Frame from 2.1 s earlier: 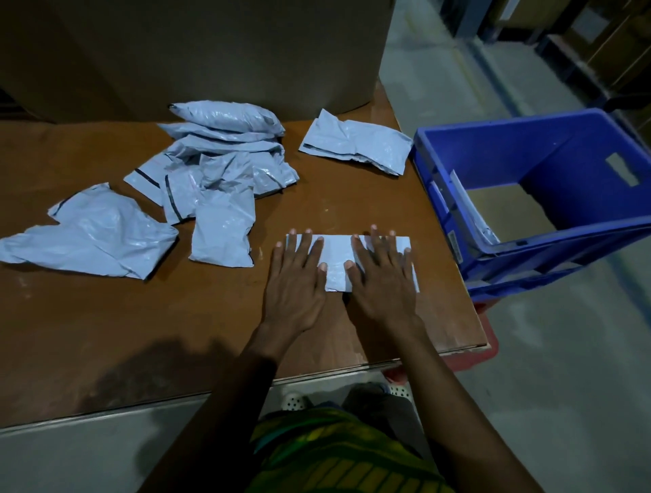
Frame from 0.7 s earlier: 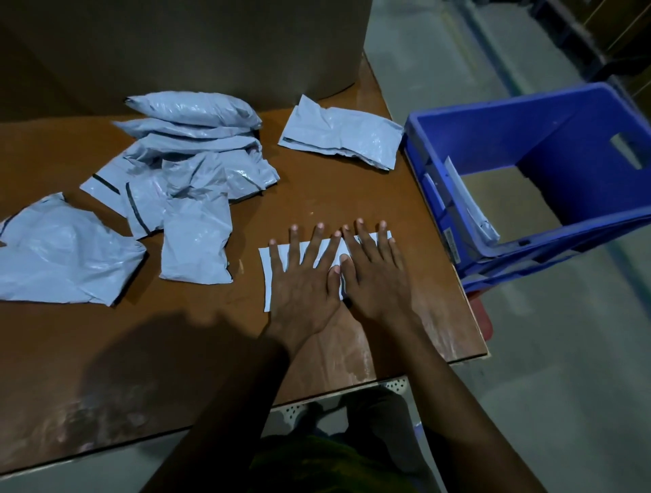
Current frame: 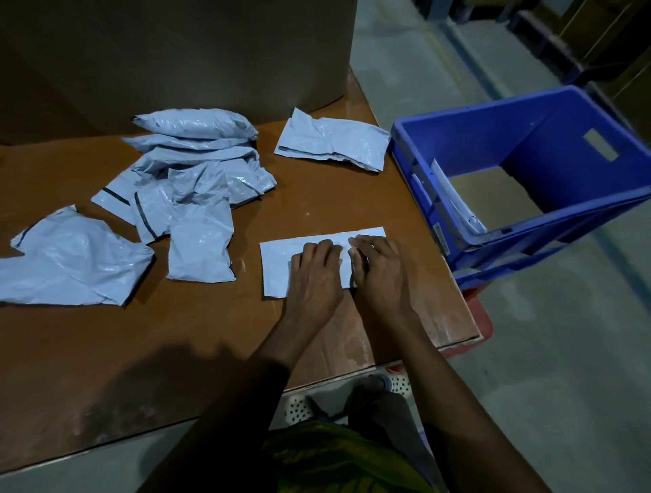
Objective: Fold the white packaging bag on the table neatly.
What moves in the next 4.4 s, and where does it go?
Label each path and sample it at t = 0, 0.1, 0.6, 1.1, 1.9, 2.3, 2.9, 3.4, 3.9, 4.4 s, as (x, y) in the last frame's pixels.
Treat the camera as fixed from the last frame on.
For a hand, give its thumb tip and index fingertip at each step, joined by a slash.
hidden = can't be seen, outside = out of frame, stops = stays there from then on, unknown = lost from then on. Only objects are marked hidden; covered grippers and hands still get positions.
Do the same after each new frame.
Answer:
white plastic packaging bag: (325, 261) (325, 261) (325, 261) (321, 266) (321, 263) (316, 266) (326, 256) (328, 256) (336, 266) (336, 274)
left hand: (336, 279)/(336, 256) (334, 271)/(335, 250) (314, 286)/(321, 271) (264, 296)/(285, 284) (290, 270)/(289, 244) (285, 277)/(278, 251) (275, 288)/(278, 278) (268, 286)/(272, 286) (277, 250)/(269, 242) (333, 276)/(332, 267)
right hand: (357, 252)/(356, 243) (361, 257)/(360, 246) (360, 278)/(362, 264) (324, 285)/(325, 277) (311, 267)/(312, 253) (328, 289)/(343, 258) (369, 279)/(369, 268) (380, 278)/(377, 275) (392, 220)/(395, 219) (359, 265)/(360, 260)

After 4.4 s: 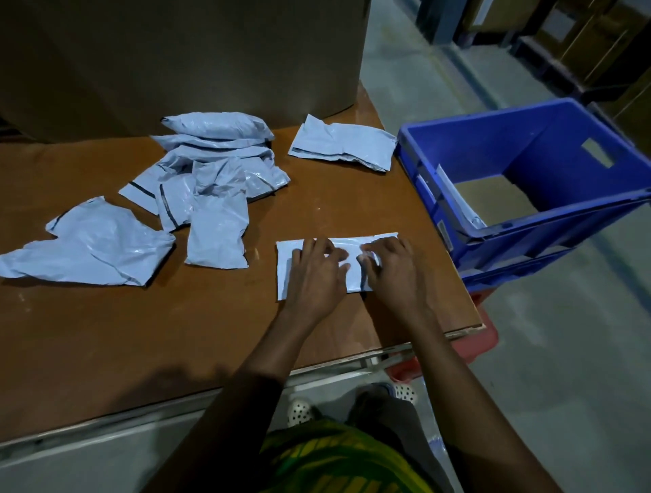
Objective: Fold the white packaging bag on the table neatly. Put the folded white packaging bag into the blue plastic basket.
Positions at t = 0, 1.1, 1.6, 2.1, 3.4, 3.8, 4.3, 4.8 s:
white plastic packaging bag: (344, 264) (342, 265) (344, 264) (341, 267) (344, 264) (344, 267) (349, 258) (404, 193)
left hand: (342, 265)/(340, 258) (288, 304)/(304, 290) (298, 277)/(309, 266) (324, 273)/(318, 243) (335, 265)/(331, 238) (331, 304)/(330, 287) (330, 286)/(328, 286) (345, 200)/(359, 187)
right hand: (366, 257)/(367, 253) (330, 292)/(329, 285) (326, 269)/(326, 260) (340, 271)/(343, 244) (345, 262)/(348, 235) (369, 296)/(374, 288) (388, 287)/(378, 274) (456, 195)/(454, 187)

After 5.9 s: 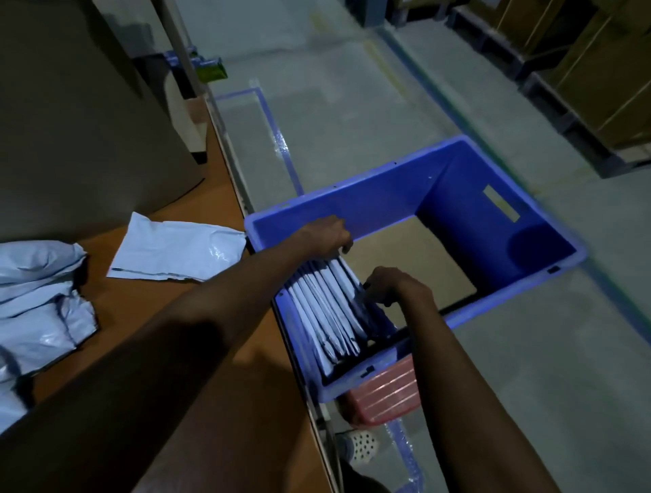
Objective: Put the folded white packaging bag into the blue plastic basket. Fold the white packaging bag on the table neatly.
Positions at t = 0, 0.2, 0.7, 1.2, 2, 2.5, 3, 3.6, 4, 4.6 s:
white packaging bag with black stripe: (8, 391) (8, 391) (8, 391) (8, 391) (18, 401) (27, 403) (166, 399) (145, 429) (160, 423) (167, 404)
left hand: (332, 252)/(344, 248) (346, 259)/(349, 257) (357, 250)/(366, 244) (147, 339)/(161, 325) outside outside outside outside/(47, 449) (88, 487)/(108, 439) (124, 447)/(107, 399)
right hand: (365, 298)/(376, 297) (361, 278)/(371, 289) (359, 266)/(360, 269) (204, 345)/(195, 336) (39, 397)/(24, 394) outside (88, 421)/(59, 401) (127, 467)/(153, 417) (158, 465)/(172, 414) (151, 438)/(169, 385)

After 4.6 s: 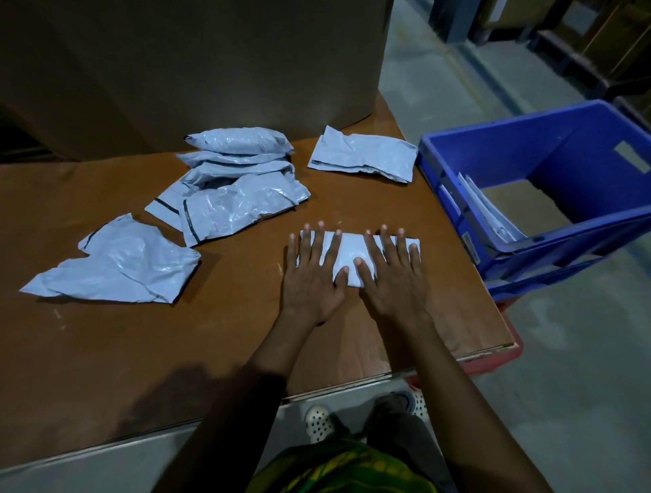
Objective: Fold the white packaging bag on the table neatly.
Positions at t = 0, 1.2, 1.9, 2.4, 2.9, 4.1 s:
left hand: (343, 266)/(333, 232) (355, 256)/(352, 227) (359, 262)/(353, 233) (315, 268)/(302, 240) (348, 263)/(344, 235) (337, 264)/(325, 235)
right hand: (363, 263)/(373, 233) (379, 248)/(387, 228) (371, 261)/(382, 235) (357, 272)/(365, 244) (361, 261)/(370, 237) (359, 269)/(367, 242)

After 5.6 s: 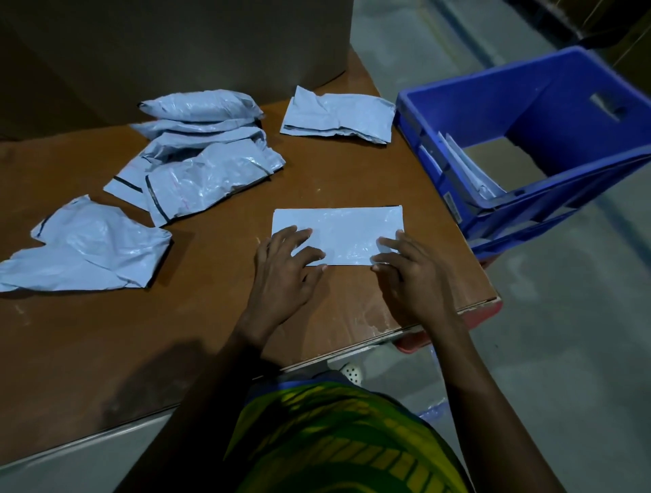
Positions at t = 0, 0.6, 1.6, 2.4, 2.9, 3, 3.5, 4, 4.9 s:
left hand: (321, 265)/(319, 257) (307, 195)/(306, 177) (324, 248)/(313, 216) (306, 243)/(296, 207) (330, 243)/(325, 212) (330, 243)/(326, 212) (348, 238)/(348, 230) (326, 263)/(338, 241) (304, 241)/(299, 213)
right hand: (385, 264)/(380, 259) (384, 187)/(388, 184) (342, 241)/(349, 212) (338, 227)/(344, 195) (345, 234)/(352, 207) (343, 234)/(350, 206) (372, 230)/(372, 219) (372, 248)/(375, 237) (324, 241)/(325, 216)

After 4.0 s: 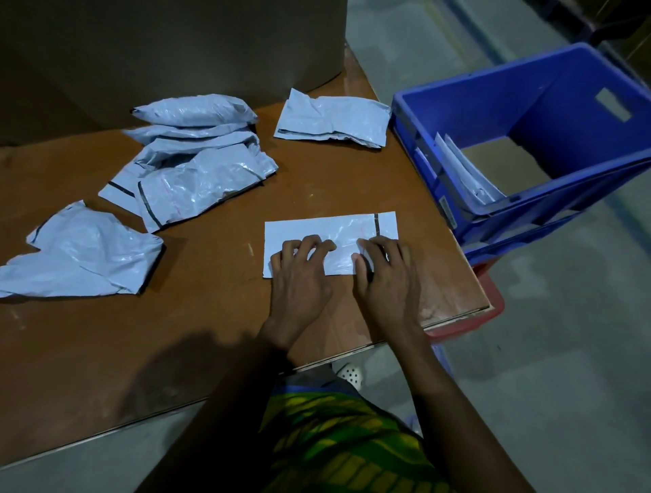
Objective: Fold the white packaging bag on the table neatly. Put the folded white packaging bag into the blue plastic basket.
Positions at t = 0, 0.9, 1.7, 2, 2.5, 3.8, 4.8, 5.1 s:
white packaging bag with black stripe: (332, 245) (325, 249) (326, 246) (326, 246) (325, 249) (322, 251) (375, 189) (491, 97)
left hand: (316, 270)/(329, 247) (295, 247)/(290, 218) (317, 238)/(313, 208) (319, 237)/(313, 206) (307, 239)/(300, 208) (303, 278)/(306, 253) (335, 174)/(349, 162) (439, 79)/(469, 70)
right hand: (363, 255)/(366, 244) (315, 247)/(317, 222) (341, 229)/(348, 205) (338, 231)/(346, 204) (332, 238)/(342, 211) (349, 276)/(347, 270) (408, 197)/(412, 189) (538, 105)/(536, 98)

